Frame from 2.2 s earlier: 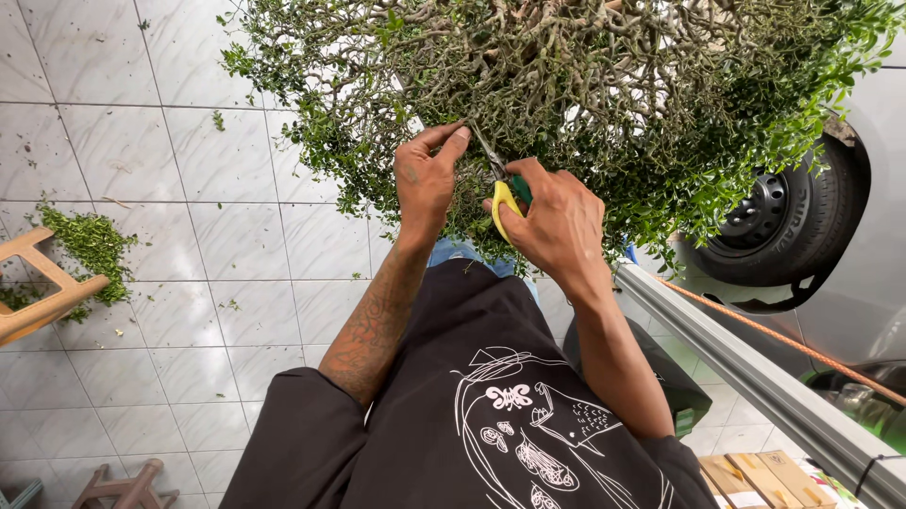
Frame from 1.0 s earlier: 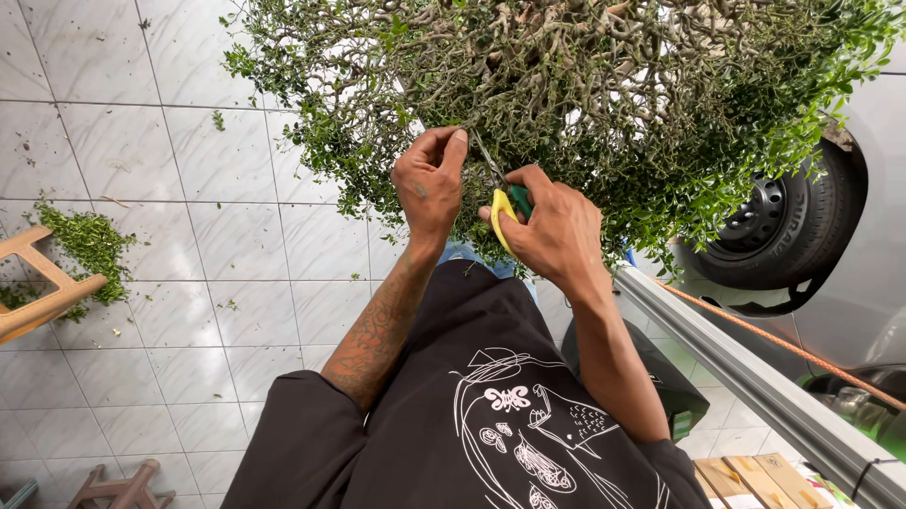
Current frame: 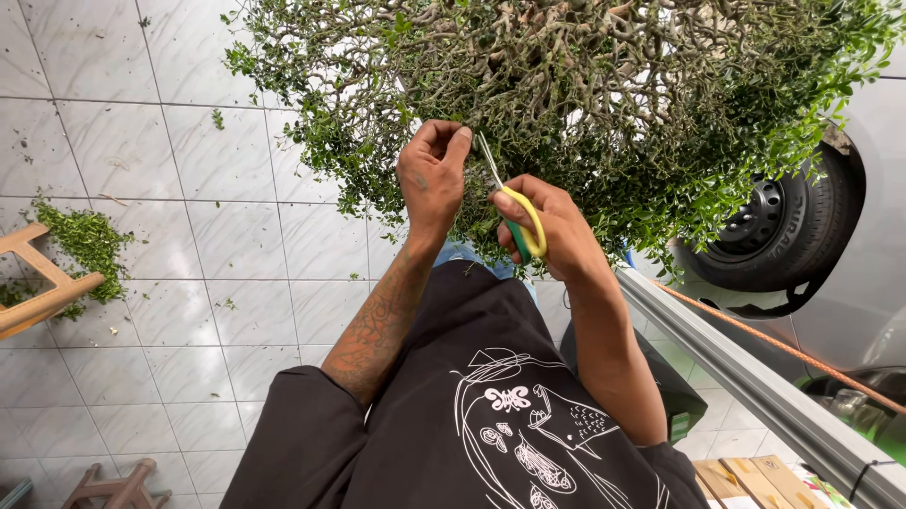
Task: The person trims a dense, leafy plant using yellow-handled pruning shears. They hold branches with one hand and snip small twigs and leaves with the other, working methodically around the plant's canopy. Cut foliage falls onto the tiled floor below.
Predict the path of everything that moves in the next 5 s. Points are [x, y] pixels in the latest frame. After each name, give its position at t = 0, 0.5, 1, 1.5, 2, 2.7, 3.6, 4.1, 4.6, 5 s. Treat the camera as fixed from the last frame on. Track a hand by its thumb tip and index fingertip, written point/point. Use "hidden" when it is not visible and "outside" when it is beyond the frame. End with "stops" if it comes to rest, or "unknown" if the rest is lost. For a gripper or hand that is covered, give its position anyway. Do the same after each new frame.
yellow and green handled pruning shears: [504, 194] [498, 191] [498, 190] [505, 201] [507, 209] [492, 199] [494, 195] [489, 209] [524, 222] [519, 207]
left hand: [464, 130]/[468, 133] [461, 129]/[466, 136] [462, 134]/[470, 140] [468, 122]/[472, 131] [450, 132]/[464, 143] [446, 133]/[452, 135] [457, 140]/[461, 145] [446, 150]/[454, 163] [465, 140]/[469, 141] [469, 138]/[474, 139]
right hand: [495, 196]/[488, 200] [487, 192]/[485, 199] [489, 196]/[486, 198] [501, 203]/[488, 206] [503, 213]/[490, 211] [485, 201]/[475, 201] [483, 198]/[481, 197] [474, 229]/[476, 212] [516, 245]/[524, 210] [516, 227]/[529, 191]

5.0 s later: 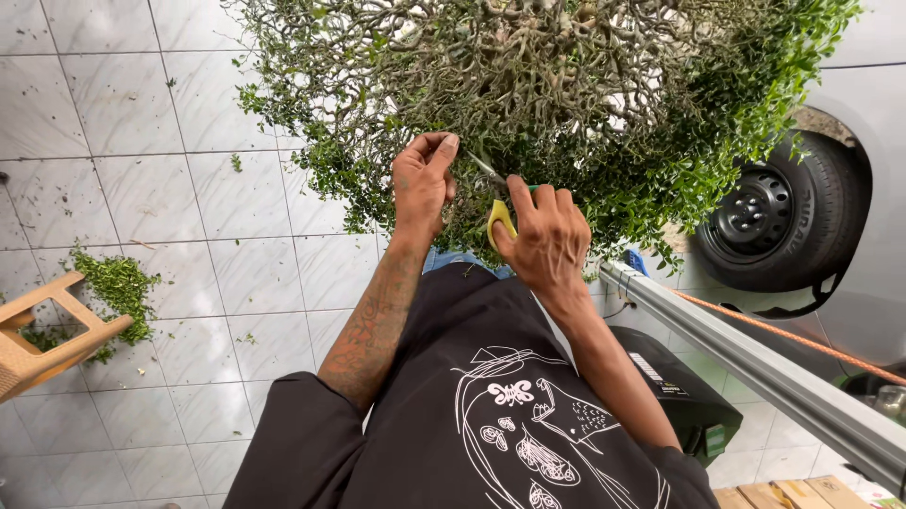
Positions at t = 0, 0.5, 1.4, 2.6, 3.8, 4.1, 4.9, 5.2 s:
yellow and green handled pruning shears: [504, 197] [516, 195] [524, 184] [535, 183] [526, 195] stops
left hand: [453, 137]/[457, 138] [459, 139]/[463, 142] [461, 142]/[466, 146] [465, 141]/[461, 139] [480, 146]/[467, 139] stops
right hand: [504, 217]/[512, 180] [521, 207]/[525, 179] [543, 198]/[532, 168] [546, 206]/[551, 175] [535, 221]/[535, 188] stops

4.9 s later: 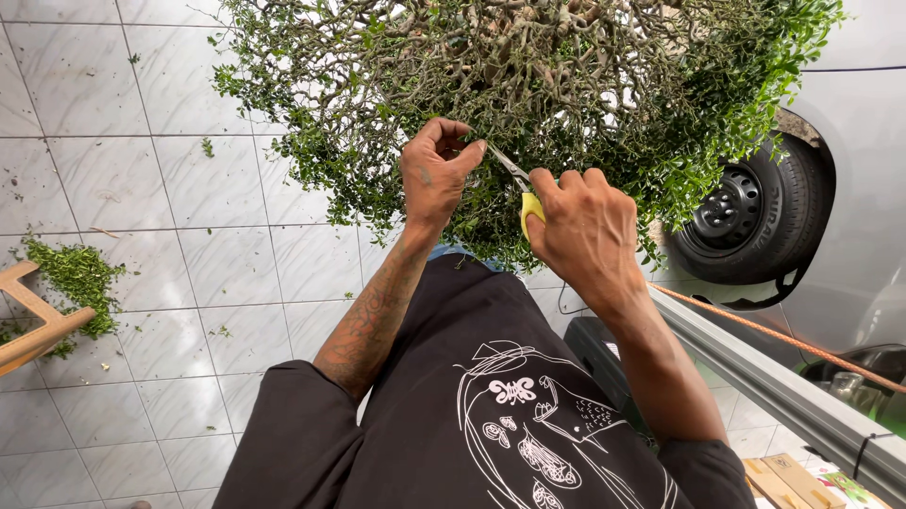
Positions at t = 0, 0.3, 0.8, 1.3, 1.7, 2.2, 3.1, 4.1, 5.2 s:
yellow and green handled pruning shears: [527, 189] [527, 188] [530, 192] [528, 188] [529, 186] [528, 182] [531, 180] [536, 222] [538, 228]
left hand: [482, 144]/[470, 135] [483, 146]/[473, 138] [482, 146]/[475, 141] [482, 147]/[476, 143] [484, 146]/[478, 143] [483, 147]/[478, 146] [480, 131]/[478, 129] [466, 118]/[455, 117] [467, 89]/[464, 99]
right hand: [534, 217]/[541, 185] [537, 215]/[541, 185] [536, 220]/[544, 190] [534, 212]/[544, 184] [533, 210]/[543, 182] [539, 205]/[543, 182] [539, 207]/[544, 172] [528, 243]/[537, 209] [531, 249]/[540, 217]

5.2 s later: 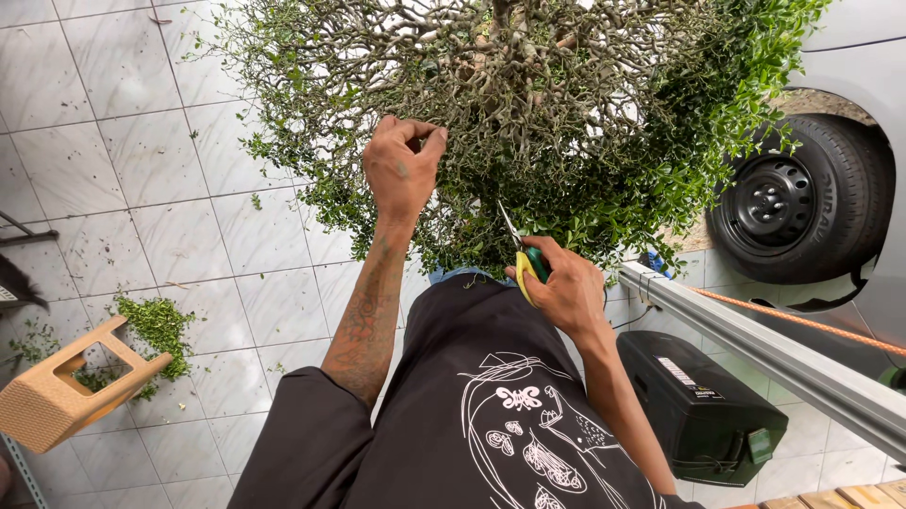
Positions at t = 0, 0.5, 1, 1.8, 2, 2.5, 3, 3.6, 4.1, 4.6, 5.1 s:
yellow and green handled pruning shears: [521, 249] [521, 251] [483, 242] [463, 219] [466, 219] [468, 220] [460, 221] [461, 217] [455, 227] [483, 237] [464, 222]
left hand: [436, 132]/[434, 141] [399, 139]/[400, 142] [444, 173]/[432, 167] [431, 177]/[430, 168] [432, 177]/[431, 168] [431, 174]/[428, 165] [418, 172]/[425, 168] [422, 173]/[425, 171] [405, 169]/[412, 168] [435, 174]/[434, 176] [423, 182]/[427, 180]
right hand: [515, 269]/[522, 238] [511, 270]/[520, 238] [468, 258]/[473, 230] [467, 244]/[471, 210] [468, 243]/[471, 211] [468, 246]/[471, 210] [461, 219]/[448, 220] [455, 222]/[449, 219] [447, 242]/[447, 228] [472, 247]/[470, 232] [452, 234]/[455, 222]

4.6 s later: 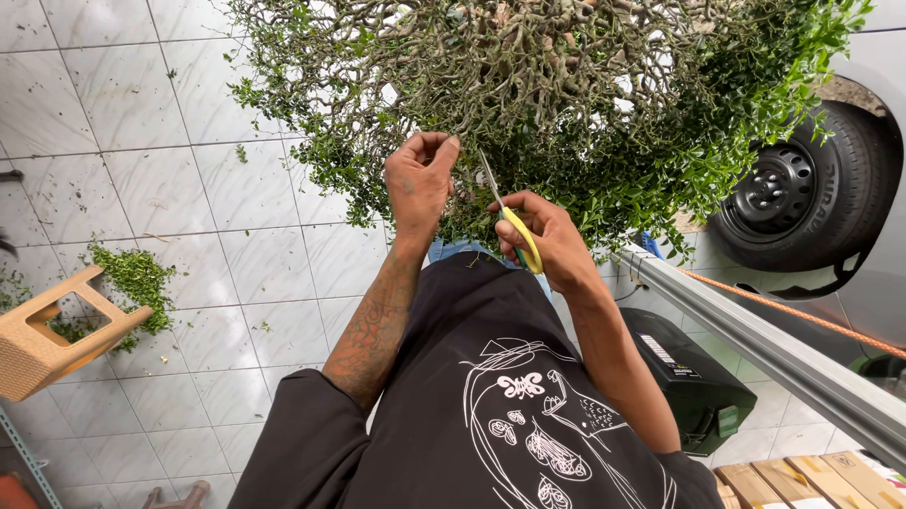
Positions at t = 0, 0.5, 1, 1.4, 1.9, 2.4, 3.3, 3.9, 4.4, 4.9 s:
yellow and green handled pruning shears: [505, 213] [487, 196] [489, 198] [500, 209] [513, 220] [513, 223] [502, 206] [509, 202] [508, 197] [508, 208]
left hand: [457, 140]/[456, 141] [443, 147]/[448, 146] [446, 149]/[450, 149] [437, 141]/[445, 136] [466, 145]/[465, 134] [460, 143]/[466, 140] [459, 149]/[465, 151] [464, 148]/[465, 147] [460, 146]/[457, 140] [456, 145]/[438, 126]
right hand: [495, 224]/[490, 207] [474, 209]/[475, 195] [481, 213]/[485, 191] [490, 231]/[491, 205] [505, 238]/[504, 215] [504, 243]/[503, 220] [502, 206]/[488, 207] [530, 183]/[486, 198] [530, 182]/[485, 192] [530, 198]/[488, 202]

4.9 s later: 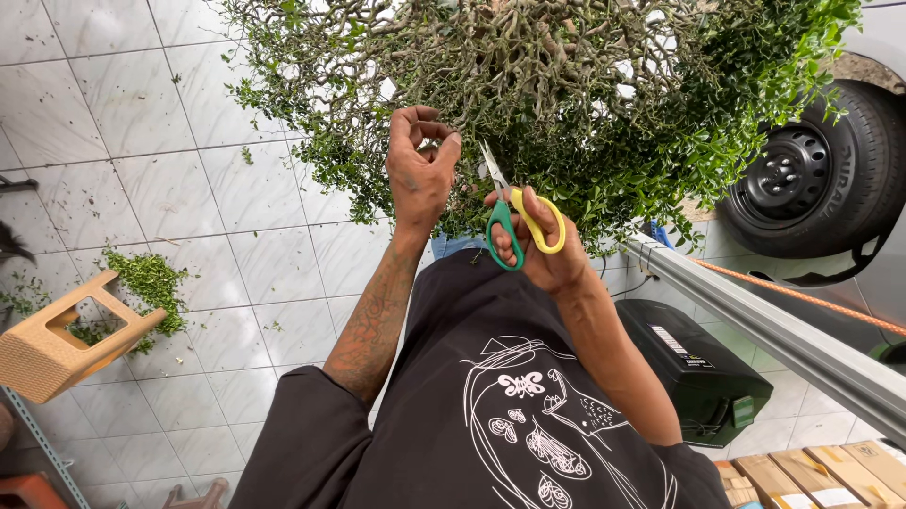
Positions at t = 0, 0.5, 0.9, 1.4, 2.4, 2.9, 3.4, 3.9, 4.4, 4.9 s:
yellow and green handled pruning shears: [508, 198] [495, 191] [502, 196] [493, 203] [488, 220] [504, 219] [511, 205] [494, 198] [497, 192] [498, 204]
left hand: [452, 135]/[433, 116] [456, 148]/[437, 126] [440, 141]/[442, 131] [448, 142]/[453, 142] [439, 139]/[448, 148] [455, 146]/[460, 153] [468, 146]/[469, 149] [458, 148]/[460, 147] [457, 144]/[458, 153] [440, 152]/[450, 156]
right hand: [529, 187]/[488, 193] [500, 187]/[477, 192] [503, 198]/[483, 197] [493, 207]/[477, 203] [485, 232]/[476, 226] [504, 229]/[490, 220] [513, 214]/[496, 205] [479, 213]/[480, 199] [487, 206]/[494, 186] [494, 224]/[496, 203]

